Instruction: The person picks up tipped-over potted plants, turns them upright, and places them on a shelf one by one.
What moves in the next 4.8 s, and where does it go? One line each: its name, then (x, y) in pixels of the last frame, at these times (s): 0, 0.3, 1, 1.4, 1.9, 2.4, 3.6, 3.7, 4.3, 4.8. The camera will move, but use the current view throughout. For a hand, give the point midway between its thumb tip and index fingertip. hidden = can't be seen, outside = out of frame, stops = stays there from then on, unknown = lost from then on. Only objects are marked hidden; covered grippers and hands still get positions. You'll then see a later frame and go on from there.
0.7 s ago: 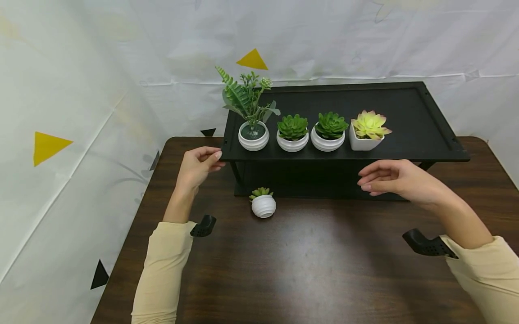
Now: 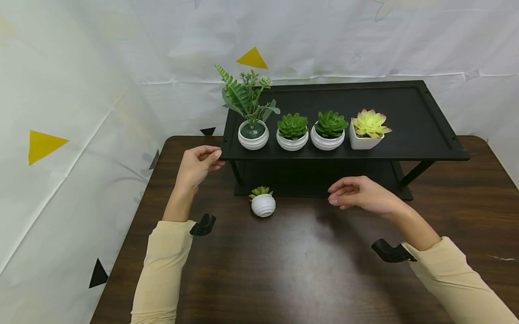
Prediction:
right hand: (330, 194) (316, 199) (298, 208) (291, 209) (282, 208) (275, 204) (267, 202) (267, 203) (268, 205) (269, 208)

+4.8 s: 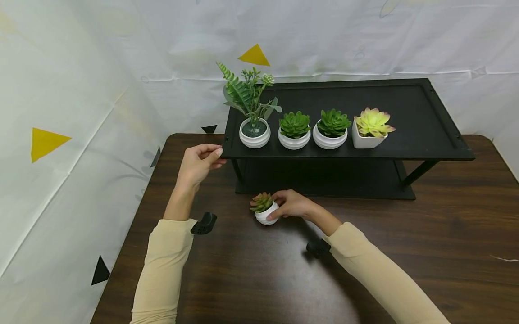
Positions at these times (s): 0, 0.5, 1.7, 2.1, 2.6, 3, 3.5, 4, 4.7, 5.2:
reddish succulent in round white pot: (265, 209) (268, 214) (273, 218) (275, 217) (279, 217) (284, 217) (291, 215) (299, 208) (308, 200) (318, 193)
right hand: (270, 207) (273, 213) (275, 217) (276, 217) (281, 215) (287, 216) (292, 213) (300, 207) (308, 201) (317, 193)

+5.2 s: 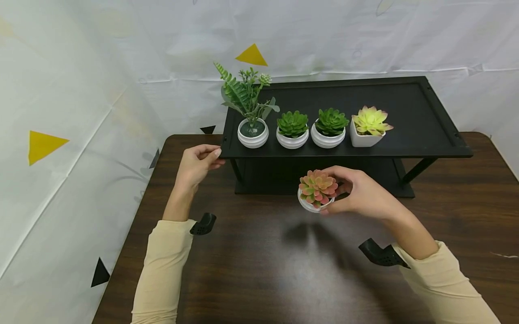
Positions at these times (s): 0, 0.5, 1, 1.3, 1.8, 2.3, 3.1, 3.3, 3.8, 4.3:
reddish succulent in round white pot: (317, 192) (339, 182) (367, 173) (388, 165) (412, 148) (415, 138) (410, 129) (409, 127) stops
right hand: (316, 192) (336, 183) (363, 175) (382, 167) (408, 151) (408, 144) (404, 133) stops

